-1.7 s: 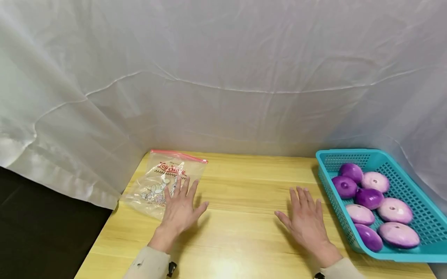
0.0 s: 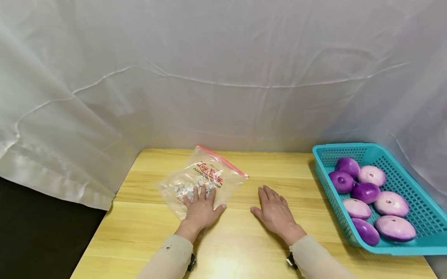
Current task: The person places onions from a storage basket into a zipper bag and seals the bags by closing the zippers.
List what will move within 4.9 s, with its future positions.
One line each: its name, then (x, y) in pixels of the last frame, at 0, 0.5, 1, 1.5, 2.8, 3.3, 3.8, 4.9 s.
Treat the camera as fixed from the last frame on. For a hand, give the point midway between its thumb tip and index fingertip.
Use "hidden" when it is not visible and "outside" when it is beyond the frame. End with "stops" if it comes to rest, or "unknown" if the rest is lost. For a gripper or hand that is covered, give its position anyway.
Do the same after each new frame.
clear zipper bag with pink seal: (203, 183) (224, 191) (227, 195) (222, 206) (219, 207) (218, 207) (217, 205) (226, 211)
left hand: (220, 196) (235, 210) (230, 213) (215, 217) (259, 203) (256, 205) (254, 198) (238, 191)
right hand: (257, 198) (247, 195) (250, 207) (247, 220) (273, 210) (271, 211) (264, 203) (262, 202)

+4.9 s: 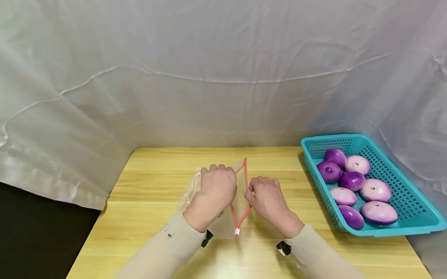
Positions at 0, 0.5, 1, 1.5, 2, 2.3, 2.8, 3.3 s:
clear zipper bag with pink seal: (218, 203) (218, 206) (224, 206) stops
left hand: (229, 184) (228, 185) (218, 182) (222, 185) (225, 187) (223, 187) stops
right hand: (253, 193) (256, 193) (262, 196) (262, 194) (265, 192) (265, 193) (264, 191) (279, 179)

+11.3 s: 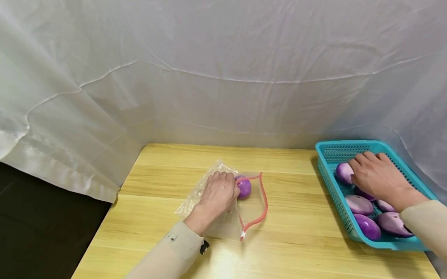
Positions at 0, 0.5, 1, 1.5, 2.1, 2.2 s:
dark purple onion: (365, 193) (365, 193) (365, 189) (365, 187) (367, 170) (364, 168)
right hand: (354, 173) (367, 183) (373, 190) (373, 190) (372, 174) (369, 172)

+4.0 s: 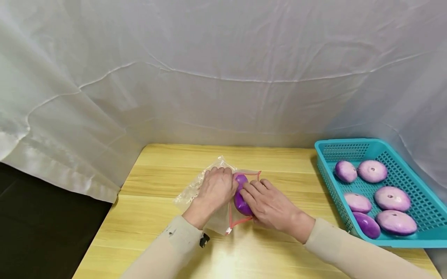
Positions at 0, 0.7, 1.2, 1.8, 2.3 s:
right hand: (248, 203) (255, 201) (268, 198) (270, 199) (290, 186)

